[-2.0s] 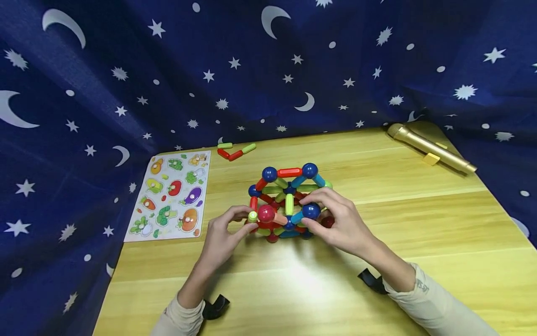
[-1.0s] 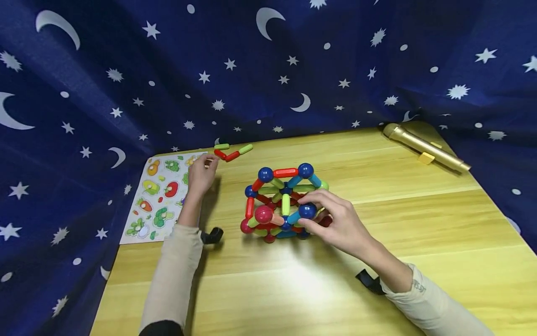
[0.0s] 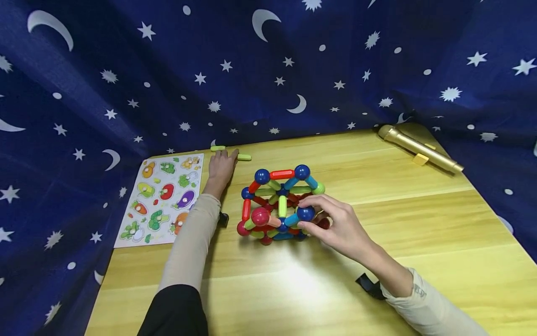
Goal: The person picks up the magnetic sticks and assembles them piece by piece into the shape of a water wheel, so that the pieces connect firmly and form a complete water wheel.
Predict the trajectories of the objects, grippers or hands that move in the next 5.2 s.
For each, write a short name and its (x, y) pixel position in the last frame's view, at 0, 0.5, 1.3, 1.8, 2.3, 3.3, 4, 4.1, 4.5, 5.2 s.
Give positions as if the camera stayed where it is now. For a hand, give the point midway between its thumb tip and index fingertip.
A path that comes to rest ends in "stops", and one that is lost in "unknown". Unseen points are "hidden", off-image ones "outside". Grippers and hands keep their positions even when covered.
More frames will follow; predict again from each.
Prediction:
red magnetic stick: (232, 154) (234, 153) (285, 210) stops
light green magnetic stick: (244, 157) (244, 157) (244, 157) (244, 157) (244, 157) (245, 163) (290, 182) (298, 190) (307, 199) (333, 198)
left hand: (241, 154) (248, 153) (292, 216) (293, 216) unknown
right hand: (305, 219) (309, 215) (311, 213) (308, 216) (313, 218) (321, 215) (315, 214) (314, 211) (310, 208) (336, 206)

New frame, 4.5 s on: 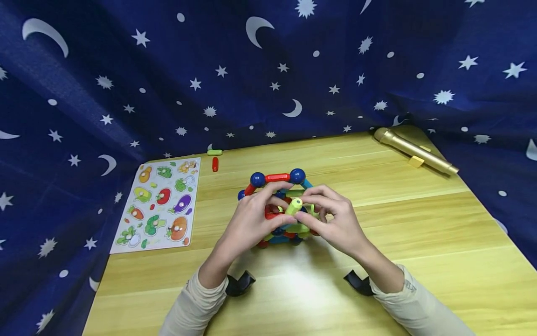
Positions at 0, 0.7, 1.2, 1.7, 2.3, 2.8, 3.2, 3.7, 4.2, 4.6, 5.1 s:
red magnetic stick: (272, 216) (277, 217) (283, 217) stops
light green magnetic stick: (294, 207) (323, 204) (315, 217) (315, 217) (313, 218) (314, 222) (311, 219) (309, 220) (308, 221) stops
left hand: (301, 205) (290, 221) (302, 217) (304, 217) (304, 217) (303, 216) (301, 216) (300, 216) (302, 215) (302, 216) (244, 160)
right hand: (304, 212) (330, 210) (322, 223) (320, 224) (317, 222) (318, 223) (316, 222) (313, 225) stops

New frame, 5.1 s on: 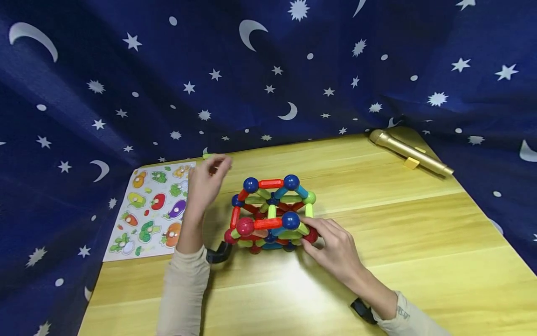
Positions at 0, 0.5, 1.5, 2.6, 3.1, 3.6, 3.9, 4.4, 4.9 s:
light green magnetic stick: (303, 229) (311, 225) stops
red magnetic stick: (213, 170) (210, 166) (237, 191) (260, 204) stops
light green magnetic stick: (209, 156) (209, 156) (209, 156) (209, 156) (209, 156) (209, 156) (209, 156) (209, 156) (222, 161)
left hand: (239, 164) (212, 163) (242, 185) (267, 199) (267, 201) (265, 200) stops
right hand: (309, 233) (317, 230) (315, 231) (287, 182) (266, 181) (267, 182) (273, 181) (304, 179) (304, 178)

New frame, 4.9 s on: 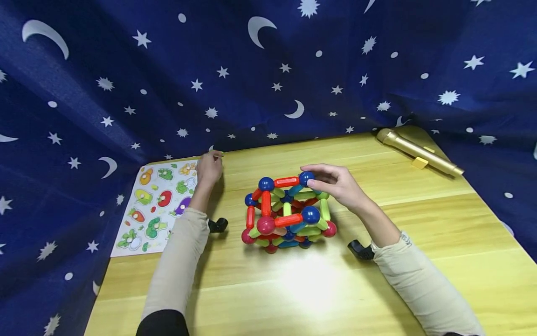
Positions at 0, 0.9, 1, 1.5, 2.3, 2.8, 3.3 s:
light green magnetic stick: (230, 159) (258, 171) (281, 181) (306, 197) (311, 202) stops

